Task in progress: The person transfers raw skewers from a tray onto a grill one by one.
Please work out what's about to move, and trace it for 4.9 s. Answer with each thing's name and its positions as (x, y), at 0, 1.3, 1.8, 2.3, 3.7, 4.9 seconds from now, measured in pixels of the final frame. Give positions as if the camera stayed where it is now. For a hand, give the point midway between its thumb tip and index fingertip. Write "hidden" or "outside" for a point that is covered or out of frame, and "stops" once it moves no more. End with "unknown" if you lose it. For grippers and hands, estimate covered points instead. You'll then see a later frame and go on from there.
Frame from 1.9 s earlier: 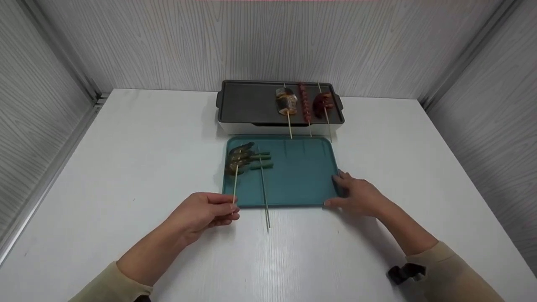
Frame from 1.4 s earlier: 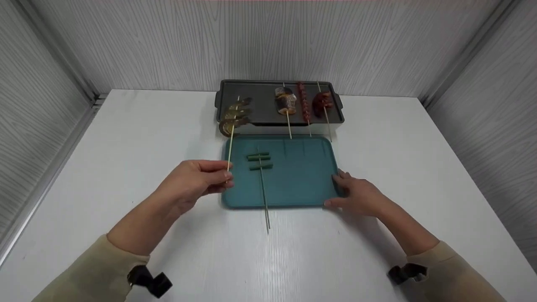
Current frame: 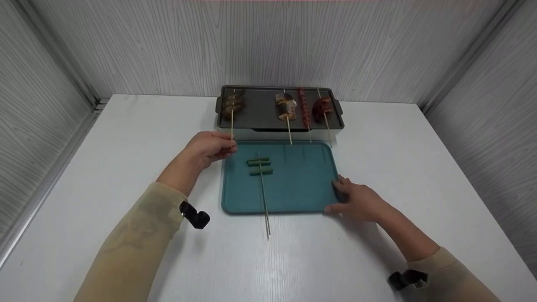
green vegetable skewer: (260, 167) (260, 167) (260, 167) (260, 167) (262, 115) (261, 102)
left hand: (231, 138) (248, 198) (261, 207) (264, 209) (262, 170) (264, 134)

